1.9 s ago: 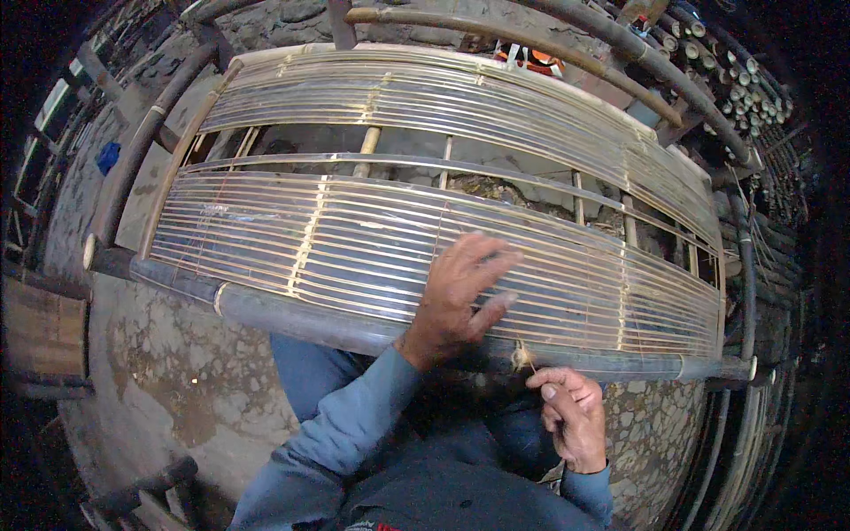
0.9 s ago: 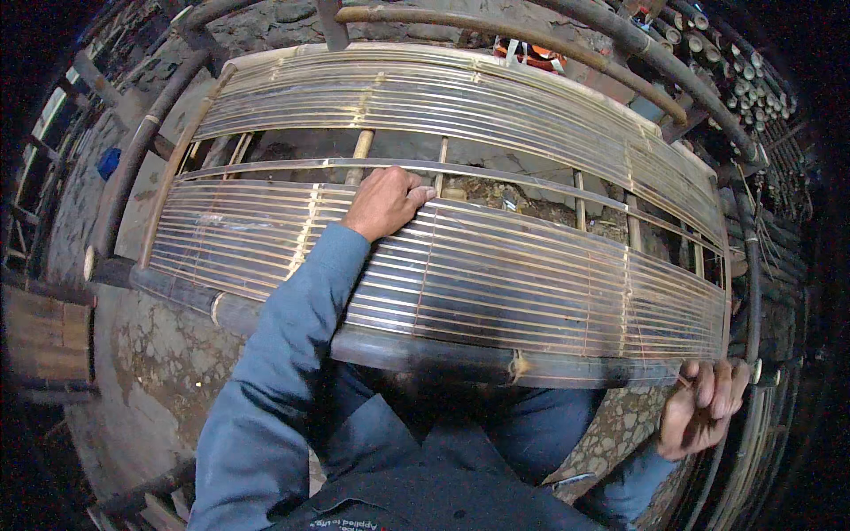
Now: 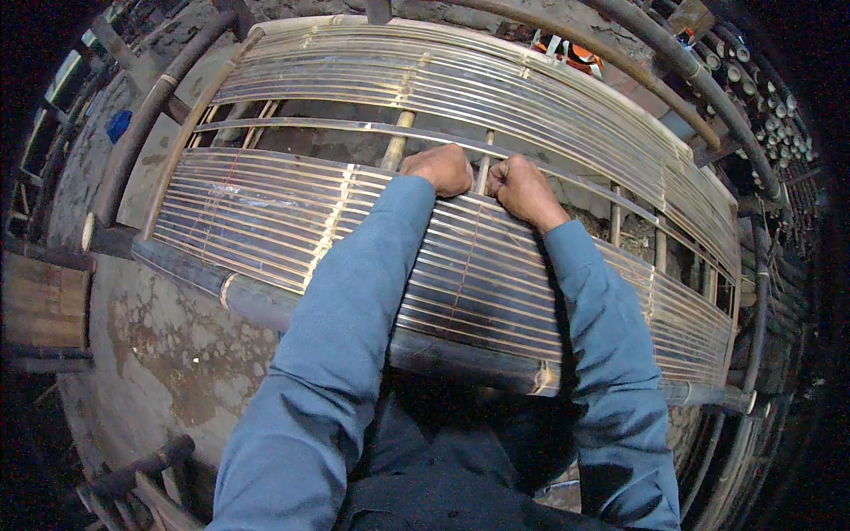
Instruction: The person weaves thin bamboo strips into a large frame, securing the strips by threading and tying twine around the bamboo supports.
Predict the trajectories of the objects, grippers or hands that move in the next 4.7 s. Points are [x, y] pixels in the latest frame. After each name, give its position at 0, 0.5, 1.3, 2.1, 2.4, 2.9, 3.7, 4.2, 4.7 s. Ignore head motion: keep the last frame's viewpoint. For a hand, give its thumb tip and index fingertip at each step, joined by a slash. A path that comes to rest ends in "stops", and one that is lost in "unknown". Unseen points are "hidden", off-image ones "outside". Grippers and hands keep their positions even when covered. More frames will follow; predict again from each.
long thin bamboo strip: [551, 171] [551, 171] [551, 171] [550, 206] [541, 205] [541, 205] [552, 207] [551, 204] [562, 215]
thin reddish twine: [483, 190] [502, 192] [633, 354] [513, 196] [492, 182] [505, 162] [622, 311] [614, 336] [581, 405]
left hand: [458, 178]/[461, 180] [495, 175]/[498, 171] [552, 289]/[535, 271] [492, 171]/[470, 176] [468, 166]/[466, 162] [489, 159]/[490, 158] [478, 179]/[474, 172] [469, 170]/[462, 168] [522, 340]/[498, 327]
right hand: [496, 184]/[502, 186] [506, 203]/[498, 205] [744, 481]/[730, 482] [586, 197]/[572, 161] [529, 175]/[529, 173] [533, 165]/[519, 161] [732, 485]/[710, 492] [719, 486]/[700, 491] [681, 492]/[665, 495]

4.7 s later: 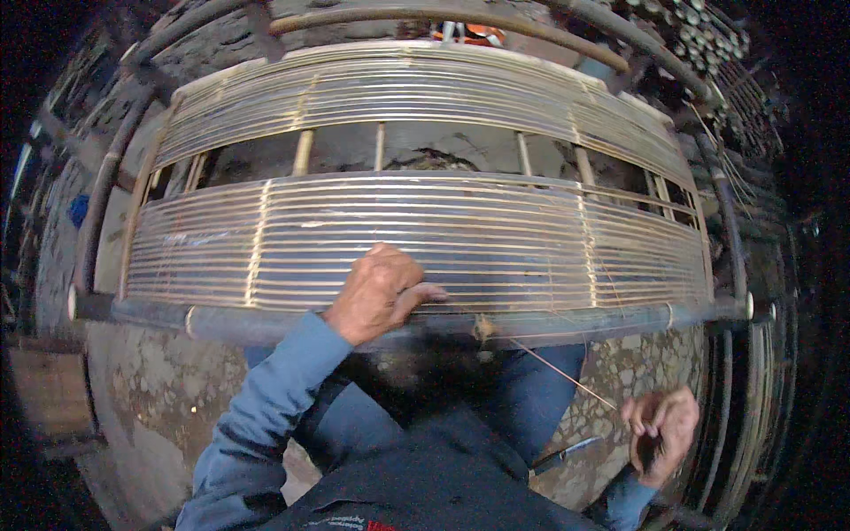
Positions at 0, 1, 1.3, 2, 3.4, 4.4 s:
long thin bamboo strip: [452, 175] [452, 175] [452, 175] [439, 172] [483, 161] [489, 161]
thin reddish twine: [518, 344] [346, 214] stops
thin reddish twine: [545, 239] [635, 266] [616, 292] [547, 203] [524, 215] [514, 215]
left hand: [436, 296]/[410, 290] [583, 276]/[603, 232] [614, 301]/[596, 298] [516, 182]/[495, 178] [514, 187]/[537, 183] [504, 192]/[512, 200]
right hand: [676, 409]/[662, 418] [731, 369]/[725, 365] [732, 369]/[729, 348] [594, 221]/[586, 206] [570, 197]/[564, 187] [555, 189]/[560, 181]

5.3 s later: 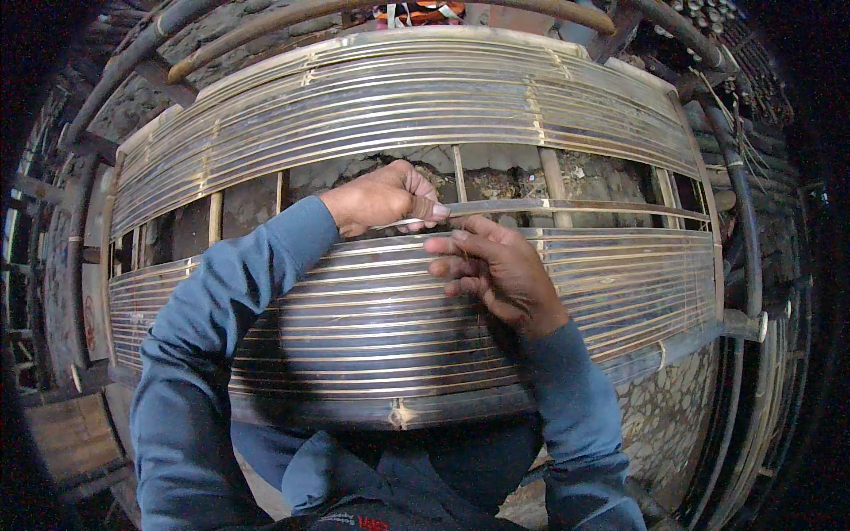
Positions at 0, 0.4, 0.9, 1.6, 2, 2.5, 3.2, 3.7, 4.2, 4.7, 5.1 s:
thin reddish twine: [458, 239] [443, 224] [496, 247] [490, 258] [501, 262] [589, 329] [577, 324] [474, 220] [466, 188] [517, 219] [573, 353]
left hand: [446, 217]/[427, 226] [448, 218]/[441, 226] [426, 193]/[433, 193] [408, 183]/[413, 176] [412, 175]/[420, 170] [409, 171]/[413, 161] [551, 310]/[546, 292] [445, 196]/[441, 191] [442, 180]/[443, 176] [458, 198]/[460, 195] [467, 203]/[464, 192]
right hand: [457, 229]/[438, 221] [445, 223]/[439, 228] [559, 302]/[556, 309] [571, 297]/[564, 306] [605, 281]/[597, 293] [754, 450]/[755, 437] [754, 414]/[750, 403] [511, 175]/[507, 171] [508, 182]/[506, 185] [692, 264]/[676, 241] [659, 485]/[656, 483]

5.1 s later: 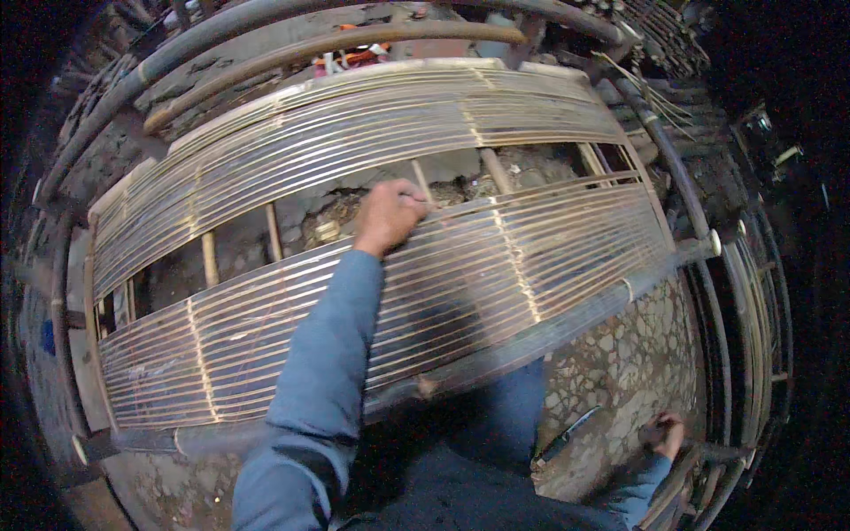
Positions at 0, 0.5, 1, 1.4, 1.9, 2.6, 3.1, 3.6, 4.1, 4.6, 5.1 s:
long thin bamboo strip: [349, 240] [349, 240] [349, 240] [364, 226] [417, 212] [405, 213] [393, 217] [393, 217] [379, 220] [363, 227] [348, 235]
thin reddish twine: [545, 312] [466, 282] [463, 273] stops
thin reddish twine: hidden [644, 247] [659, 217] [636, 226] [668, 221] [580, 185] [589, 187] [635, 186] [679, 244] [660, 251] [586, 182]
left hand: [423, 205]/[417, 198] [399, 209]/[391, 195] [581, 194]/[587, 183] [568, 182]/[552, 176] [600, 196]/[592, 190] [575, 183]/[563, 182] [588, 177]/[581, 177] [592, 173]/[587, 171] [588, 172]/[589, 159] [600, 184]/[585, 185] [579, 171]/[567, 171]
right hand: [670, 410]/[666, 410] [648, 258]/[655, 256] [712, 228]/[707, 233] [705, 255]/[699, 265] [745, 240]/[740, 235] [601, 170]/[604, 168] [607, 177]/[598, 174] [704, 185]/[694, 179] [770, 305]/[767, 292] [732, 272]/[728, 262] [598, 172]/[594, 164]

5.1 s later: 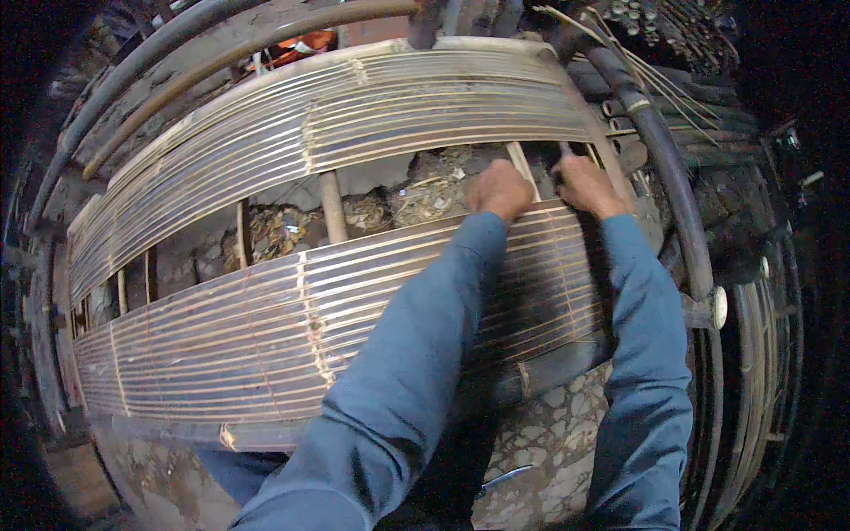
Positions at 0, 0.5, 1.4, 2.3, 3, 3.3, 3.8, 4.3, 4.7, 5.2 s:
thin reddish twine: [547, 196] [541, 192] [672, 255] [539, 323] [539, 323] [539, 323] hidden hidden hidden hidden
left hand: [522, 184]/[508, 183] [513, 185]/[514, 180] [518, 207]/[516, 209] outside/[430, 509] [349, 399]/[336, 373] [353, 430]/[336, 414] [149, 407]/[137, 402] [127, 468]/[115, 459] [133, 375]/[114, 354] [141, 383]/[117, 359]
right hand: [564, 185]/[561, 172] [568, 184]/[561, 192] [804, 325]/[800, 316] [640, 424]/[648, 417] [394, 436]/[380, 430] [402, 459]/[390, 450] [571, 395]/[575, 397] [579, 343]/[600, 297] [364, 335]/[371, 275] [364, 345]/[383, 284]

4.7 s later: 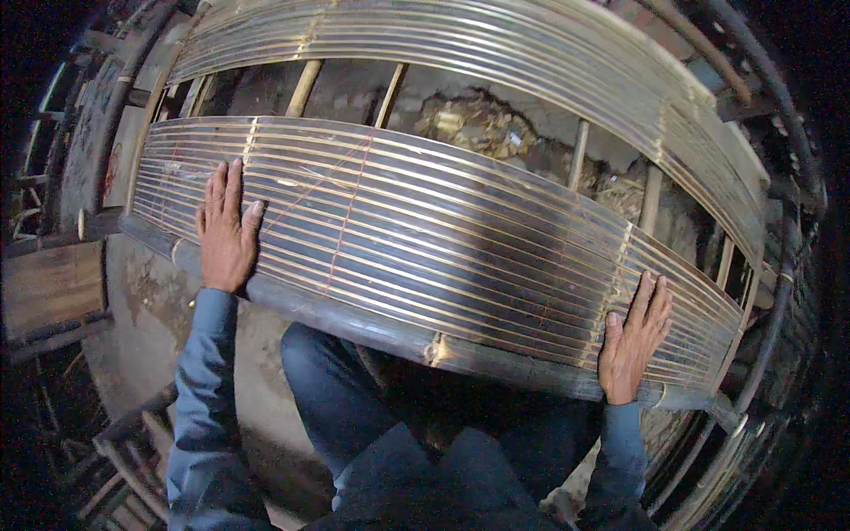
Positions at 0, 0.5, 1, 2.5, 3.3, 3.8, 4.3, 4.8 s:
left hand: [260, 202]/[236, 164] [264, 216]/[236, 171] [263, 217]/[233, 175] [254, 229]/[232, 186] [344, 110]/[347, 114] [336, 105]/[330, 110] [336, 104]/[340, 115] [330, 115]/[332, 115]
right hand: [615, 312]/[650, 275] [603, 316]/[643, 282] [592, 314]/[633, 279] [687, 223]/[679, 219] [629, 236]/[628, 241] [623, 206]/[635, 222] [622, 205]/[622, 214] [618, 232]/[619, 235]

